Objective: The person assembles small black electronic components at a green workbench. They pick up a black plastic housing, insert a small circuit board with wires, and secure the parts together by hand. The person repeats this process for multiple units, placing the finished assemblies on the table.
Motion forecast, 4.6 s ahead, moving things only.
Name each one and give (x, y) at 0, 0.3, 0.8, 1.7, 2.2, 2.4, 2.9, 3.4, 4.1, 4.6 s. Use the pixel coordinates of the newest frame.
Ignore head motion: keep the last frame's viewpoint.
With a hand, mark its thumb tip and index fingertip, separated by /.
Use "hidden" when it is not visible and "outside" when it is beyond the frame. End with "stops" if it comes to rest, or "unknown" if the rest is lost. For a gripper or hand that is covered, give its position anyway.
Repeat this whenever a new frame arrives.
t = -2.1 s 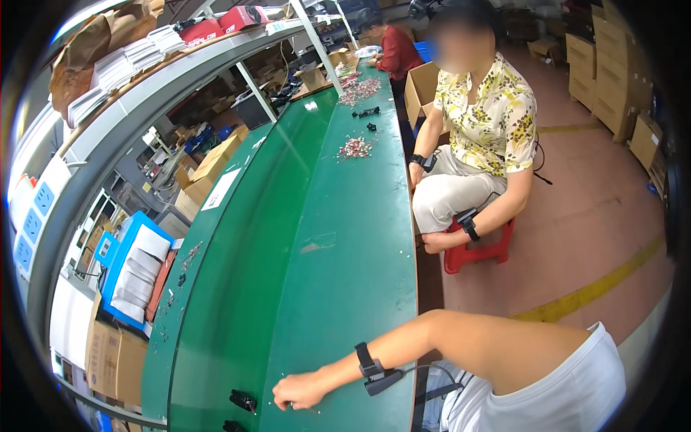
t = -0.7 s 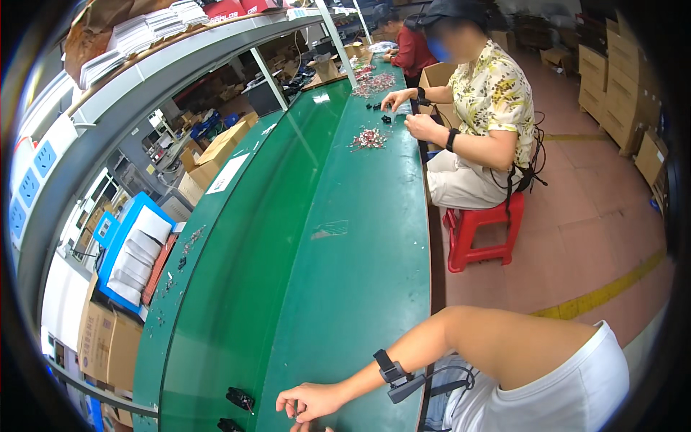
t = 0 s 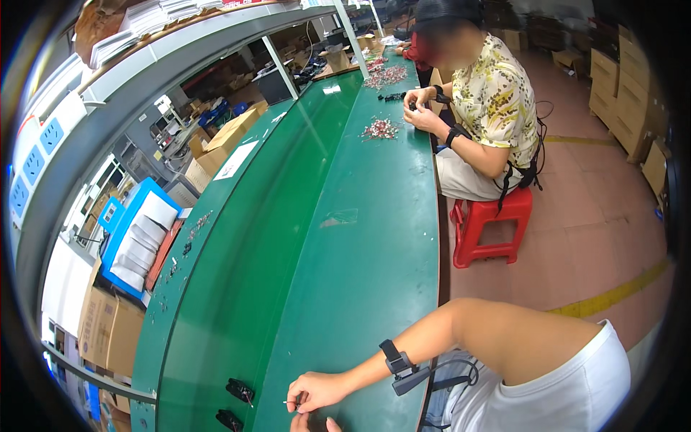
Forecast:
left hand: (329, 420)/(304, 413) (325, 420)/(303, 415) (325, 420)/(303, 416) (323, 421)/(301, 418) (324, 424)/(297, 423) (322, 422)/(288, 424) (325, 421)/(291, 419) (322, 421)/(289, 418) (322, 422)/(290, 418) (324, 422)/(295, 417)

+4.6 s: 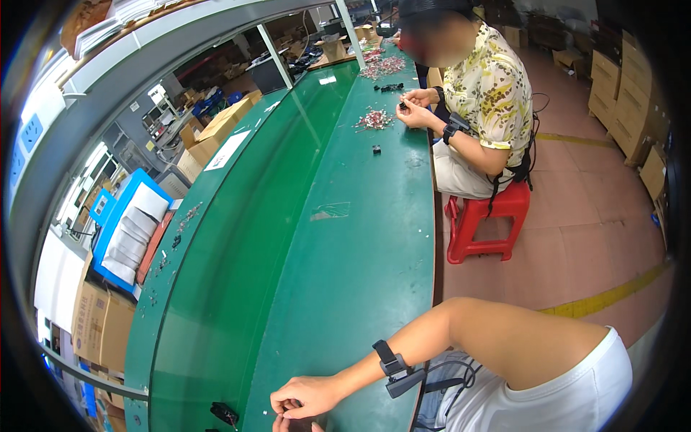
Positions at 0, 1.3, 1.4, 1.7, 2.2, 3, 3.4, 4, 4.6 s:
small circuit board with wires: (284, 413) (295, 415) (297, 416) (299, 419) (297, 412) (301, 424) (308, 425) hidden hidden
left hand: (312, 423)/(283, 418) (322, 415)/(276, 417) (323, 414)/(275, 416) (322, 415)/(281, 417) (324, 416)/(299, 414) (332, 413)/(278, 416) (327, 414)/(280, 417) (323, 416)/(279, 413) (327, 411)/(286, 413)
right hand: (287, 416)/(285, 411) (298, 411)/(295, 408) (300, 413)/(297, 410) (304, 417)/(298, 416) (301, 407)/(295, 407) (307, 421)/(300, 418) (315, 422)/(305, 421) (319, 426)/(313, 424) (309, 418)/(318, 421)

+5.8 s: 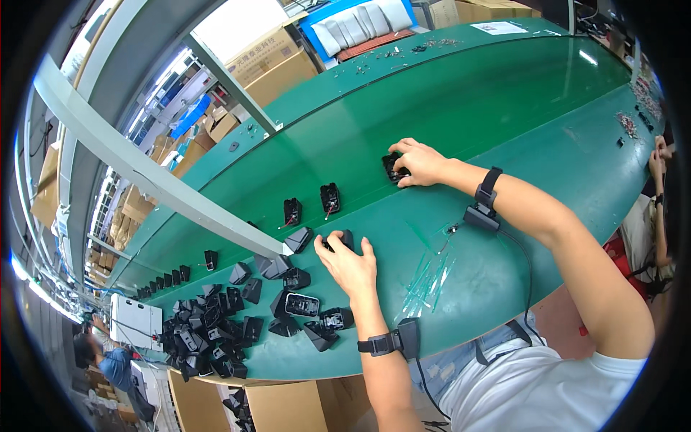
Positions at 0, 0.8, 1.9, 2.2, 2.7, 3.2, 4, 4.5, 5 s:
black plastic housing: (394, 166) (372, 178) stops
black plastic housing: (341, 240) (379, 246) stops
small circuit board with wires: (452, 229) (452, 229) (450, 237) (451, 242) (454, 243) (456, 248) stops
left hand: (361, 241)/(339, 235) (393, 249)/(362, 235) (450, 246)/(445, 234) (447, 248)/(442, 247) (450, 250)/(446, 249) (453, 249)/(452, 258) stops
right hand: (403, 185)/(398, 172) (467, 239)/(447, 220) (459, 239)/(449, 233) (460, 246)/(453, 241) (465, 243)/(457, 237) (468, 247)/(457, 246) (469, 249)/(458, 246) stops

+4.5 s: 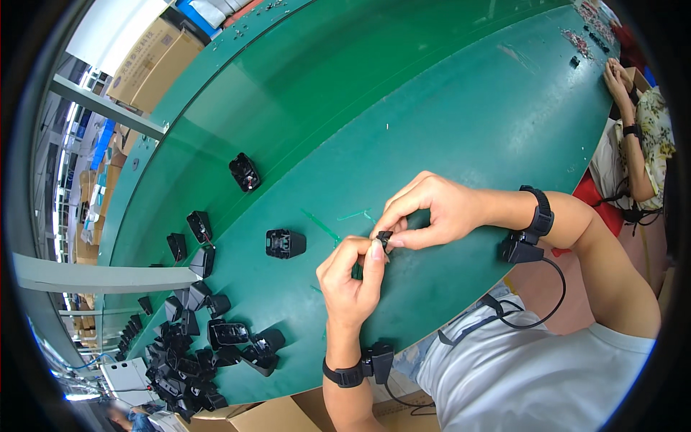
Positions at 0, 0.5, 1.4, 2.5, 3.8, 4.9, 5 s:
right hand: (394, 244)/(380, 240) (395, 243)/(377, 238) (395, 250)/(381, 241) (391, 232)/(384, 222) (391, 233)/(385, 227) stops

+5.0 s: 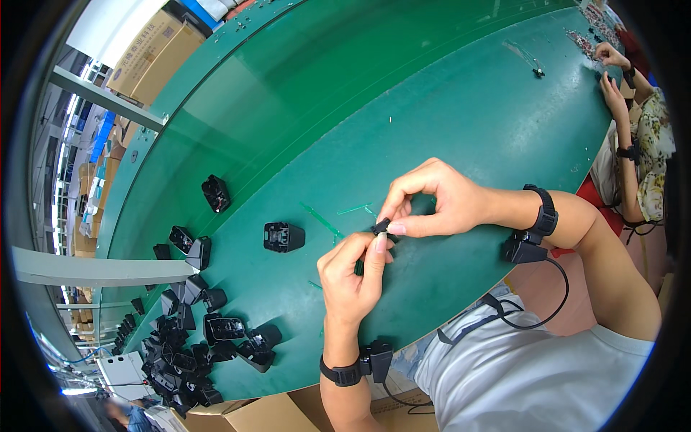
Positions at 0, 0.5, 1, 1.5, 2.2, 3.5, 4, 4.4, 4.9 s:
black plastic housing: (284, 237) (284, 237) (284, 237) (288, 238) (311, 234) (370, 224) (368, 225) (363, 227) (375, 230)
small circuit board with wires: (382, 229) (380, 226) (389, 224) (382, 200) (385, 204) (378, 231) (380, 234) hidden hidden
left hand: (382, 237)/(382, 245) (376, 234)/(381, 241) (386, 235)/(395, 241) (304, 247)/(271, 217) (313, 226)/(299, 209) (379, 247)/(346, 194) (371, 242)/(345, 194) (369, 235)/(336, 191) (346, 225)/(356, 200)
right hand: (394, 232)/(386, 225) (391, 226)/(383, 221) (397, 225)/(378, 219) (390, 197)/(384, 197) (397, 210)/(383, 201) (388, 234)/(393, 228) (390, 238)/(392, 228) (396, 254)/(380, 237) (395, 221)/(386, 230)

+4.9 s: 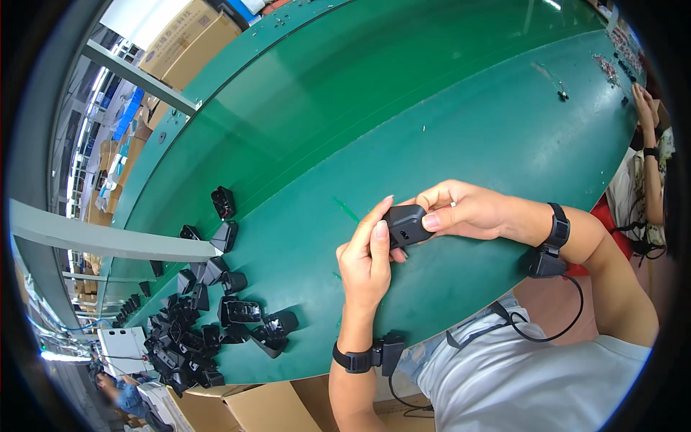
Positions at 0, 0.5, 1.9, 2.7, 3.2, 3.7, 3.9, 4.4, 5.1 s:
black plastic housing: (406, 226) (406, 229) (257, 179) (248, 184) stops
black plastic housing: (225, 237) (225, 237) (222, 250) (418, 210) (385, 211) (380, 196) (379, 194) (388, 196) (385, 197)
small circuit board with wires: (563, 95) (563, 95) (563, 95) (550, 82) (407, 159) (405, 194) (403, 195) (405, 209) (478, 71)
left hand: (378, 221)/(387, 200) (385, 221)/(394, 205) (256, 230)/(230, 224) (421, 229)/(408, 205) (400, 221)/(381, 194) (394, 214)/(386, 185) (399, 215)/(391, 186) (406, 222)/(371, 176) (399, 222)/(366, 180)
right hand: (423, 220)/(414, 229) (424, 217)/(409, 228) (278, 192)/(270, 177) (537, 92)/(537, 90) (387, 167)/(389, 157) (401, 197)/(401, 190) (404, 201)/(406, 193) (414, 216)/(406, 208) (480, 78)/(476, 84)

